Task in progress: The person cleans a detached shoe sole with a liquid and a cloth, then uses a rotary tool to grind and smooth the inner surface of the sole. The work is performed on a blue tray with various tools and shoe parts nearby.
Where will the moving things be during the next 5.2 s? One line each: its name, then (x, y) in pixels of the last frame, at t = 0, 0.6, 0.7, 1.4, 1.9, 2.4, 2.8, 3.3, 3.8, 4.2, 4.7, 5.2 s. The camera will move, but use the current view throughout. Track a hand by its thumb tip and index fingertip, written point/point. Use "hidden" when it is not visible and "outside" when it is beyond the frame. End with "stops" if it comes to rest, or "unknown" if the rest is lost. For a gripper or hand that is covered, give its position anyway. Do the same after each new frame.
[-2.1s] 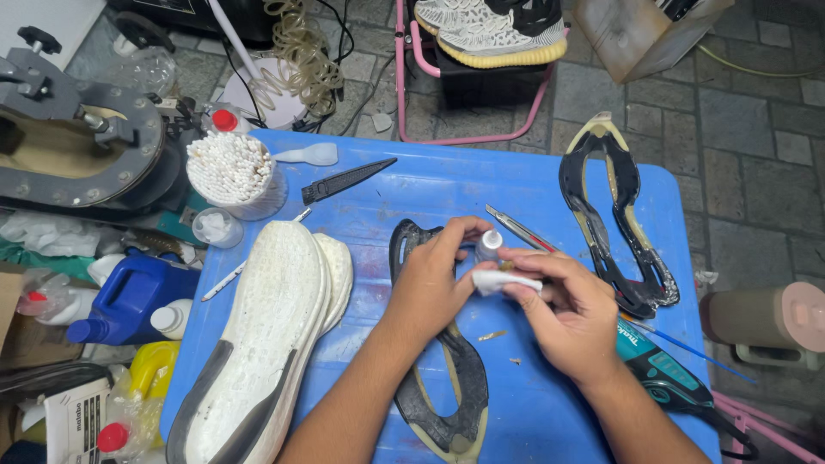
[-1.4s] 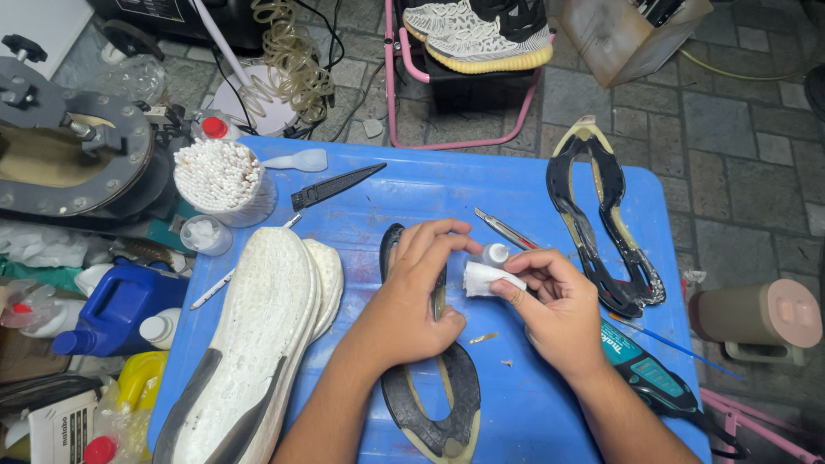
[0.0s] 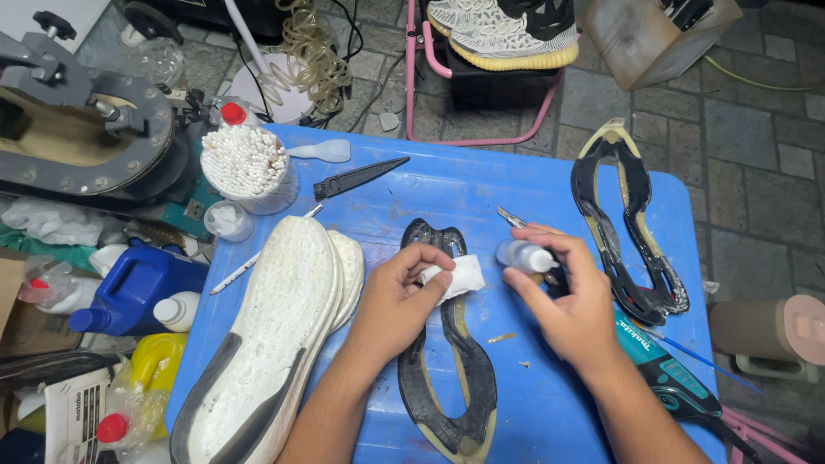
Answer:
small clear squeeze bottle: (525, 256) (533, 273) (531, 274) (528, 282) (527, 281) (522, 285) (521, 289) (568, 195) (559, 202) stops
small white cleaning cloth: (456, 277) (467, 284) (468, 284) (466, 285) (466, 285) (467, 285) (464, 281) (465, 280) (462, 277) (485, 293) (477, 350) (467, 349)
left hand: (448, 278)/(450, 268) (460, 286)/(459, 274) (461, 287)/(460, 274) (456, 285)/(461, 273) (453, 285)/(455, 262) (453, 284)/(455, 262) (450, 281)/(452, 256) (453, 278)/(456, 265) (448, 278)/(447, 261) (471, 298)/(466, 274) (423, 278)/(418, 252) (426, 288)/(427, 259)
right hand: (508, 274)/(528, 238) (542, 286)/(540, 255) (546, 288)/(537, 257) (544, 294)/(528, 267) (543, 293)/(530, 266) (534, 299)/(520, 271) (535, 301)/(521, 270) (562, 206)/(578, 182) (559, 234)/(606, 183) (491, 309)/(482, 291) (495, 367)/(496, 352) (476, 358)/(480, 346)

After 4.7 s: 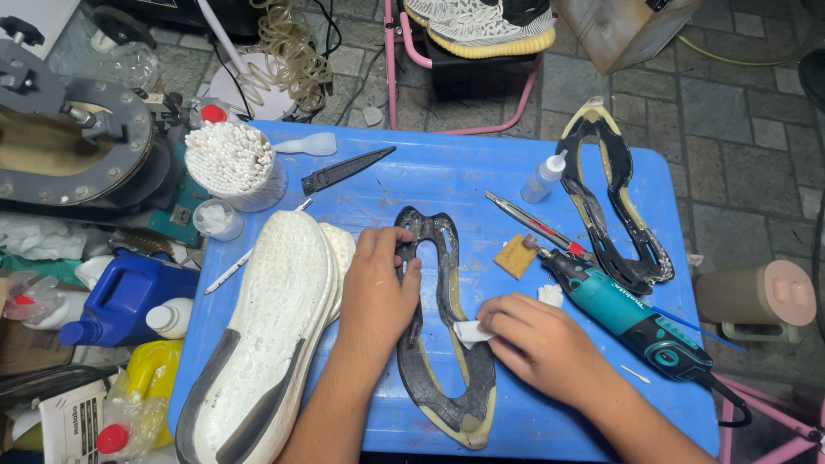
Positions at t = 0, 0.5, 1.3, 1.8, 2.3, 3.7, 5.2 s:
small white cleaning cloth: (472, 331) (463, 330) (444, 269) (440, 293) (436, 305) (437, 296) (450, 337)
left hand: (415, 264)/(408, 238) (419, 274)/(418, 245) (414, 294)/(420, 253) stops
right hand: (491, 346)/(491, 331) (472, 338)/(475, 326) (452, 282)/(454, 270) (451, 303)/(449, 289) (448, 315)/(448, 304) (448, 303)/(448, 290) (472, 345)/(457, 333)

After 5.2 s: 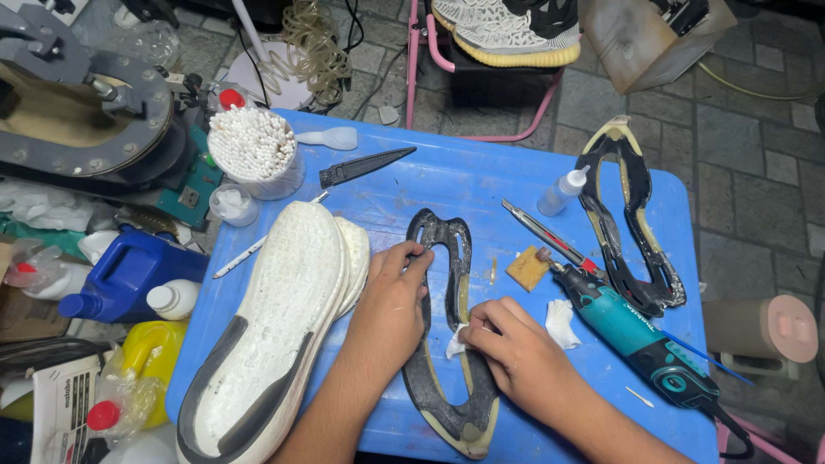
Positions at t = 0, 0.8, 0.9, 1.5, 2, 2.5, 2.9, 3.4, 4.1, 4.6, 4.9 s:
small white cleaning cloth: (458, 342) (464, 335) (465, 338) (466, 333) (467, 343) (490, 373) (477, 376) (480, 387) (479, 368) (468, 419) (469, 413)
left hand: (421, 291)/(431, 254) (470, 437)/(497, 401) (468, 437)/(493, 401) (431, 354)/(433, 310) (450, 386)/(426, 285) (449, 388)/(423, 286) (450, 382)/(423, 286) (449, 380)/(424, 287) (449, 383)/(427, 288) (448, 382)/(424, 288) (435, 349)/(423, 300)
right hand: (479, 351)/(466, 338) (478, 347)/(469, 332) (467, 357)/(467, 337) (474, 344)/(469, 326) (477, 360)/(470, 342) (495, 392)/(491, 371) (494, 395)/(480, 375) (491, 403)/(479, 383) (487, 386)/(482, 362) (479, 436)/(469, 411) (488, 430)/(473, 408)

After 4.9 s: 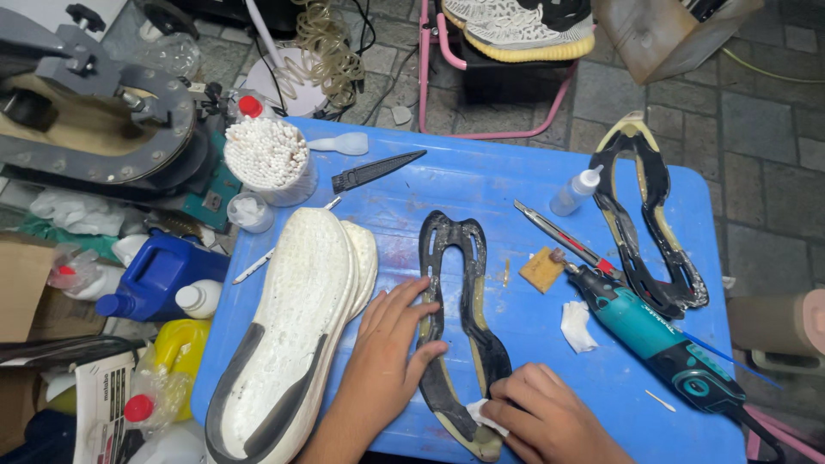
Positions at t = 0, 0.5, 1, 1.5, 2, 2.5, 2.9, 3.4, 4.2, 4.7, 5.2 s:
small white cleaning cloth: (482, 414) (446, 413) (428, 391) (433, 303) (437, 279) (433, 295) (433, 287) (435, 284) (444, 339) (431, 279) (442, 317)
left hand: (446, 350)/(434, 301) (424, 339)/(438, 312) (410, 336)/(433, 308) (440, 361)/(389, 268) (452, 364)/(416, 329) (451, 365)/(416, 332) (453, 366)/(416, 335) (455, 368)/(412, 343) (458, 367)/(410, 295) (424, 360)/(423, 298) (428, 361)/(418, 294)
right hand: (501, 431)/(486, 409) (463, 436)/(446, 413) (438, 403)/(427, 384) (442, 315)/(435, 291) (445, 292)/(443, 274) (443, 314)/(437, 292) (443, 301)/(438, 281) (444, 296)/(440, 277) (457, 351)/(441, 334) (437, 284)/(436, 273) (455, 328)/(447, 312)

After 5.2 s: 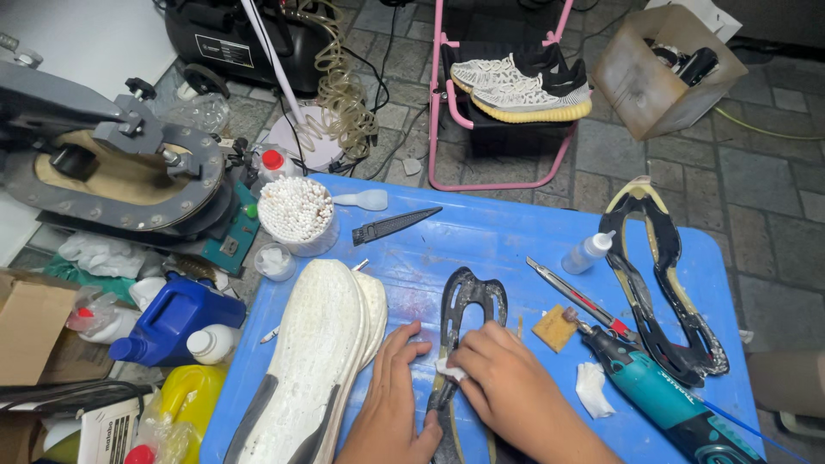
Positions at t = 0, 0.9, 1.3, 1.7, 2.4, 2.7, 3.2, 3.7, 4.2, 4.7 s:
small white cleaning cloth: (450, 370) (505, 304) (501, 298) (495, 290) (497, 288) (497, 300) (493, 307) (531, 323) (541, 330) (531, 335)
black cut-out rubber outsole: (474, 382) (479, 367) (473, 362) (470, 339) (470, 327) (468, 327) (469, 360) (480, 374) (472, 377) (470, 389)
left hand: (436, 415)/(426, 345) (516, 416)/(503, 357) (511, 392)/(497, 367) (507, 387)/(494, 371) (493, 362)/(492, 357) (492, 377)/(486, 367) (497, 383)/(494, 366) (465, 323)/(449, 275) (465, 270)/(459, 263) (490, 305)/(468, 284)
right hand: (462, 382)/(455, 365) (508, 313)/(511, 303) (504, 310)/(510, 297) (498, 302)/(504, 286) (502, 297)/(504, 285) (504, 310)/(506, 298) (498, 314)/(498, 304) (541, 327)/(541, 312) (546, 338)/(542, 316) (531, 344)/(532, 331)

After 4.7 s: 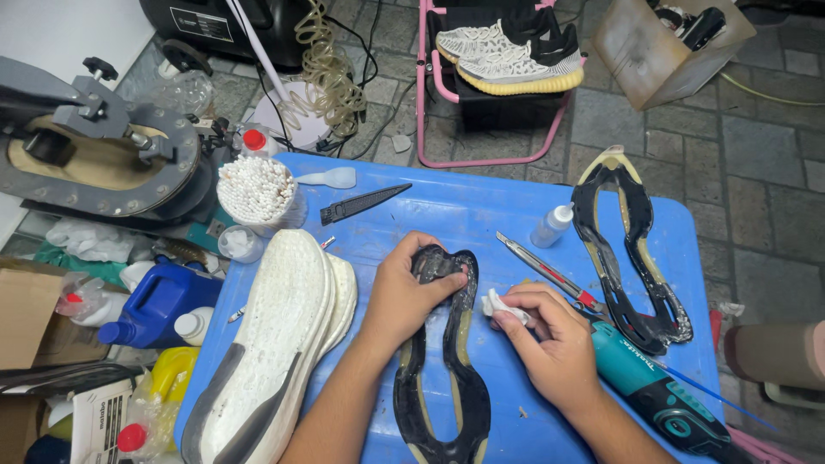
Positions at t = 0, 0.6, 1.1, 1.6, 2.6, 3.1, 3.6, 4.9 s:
small white cleaning cloth: (501, 308) (444, 343) (450, 323) (464, 377) (511, 308) (503, 310) (501, 336) (509, 342)
black cut-out rubber outsole: (440, 361) (441, 366) (446, 365) (443, 365) (447, 353) (451, 356) (457, 354) (470, 365)
left hand: (462, 278)/(441, 257) (462, 278)/(447, 261) (465, 280)/(450, 261) (465, 280)/(449, 260) (436, 251)/(457, 251) (448, 265)/(452, 254) (454, 273)/(449, 251) (479, 323)/(471, 278)
right hand: (501, 317)/(502, 304) (445, 354)/(452, 344) (453, 336)/(457, 326) (458, 387)/(461, 373) (525, 308)/(530, 294) (497, 338)/(495, 306) (488, 343)/(483, 332) (506, 331)/(495, 323)

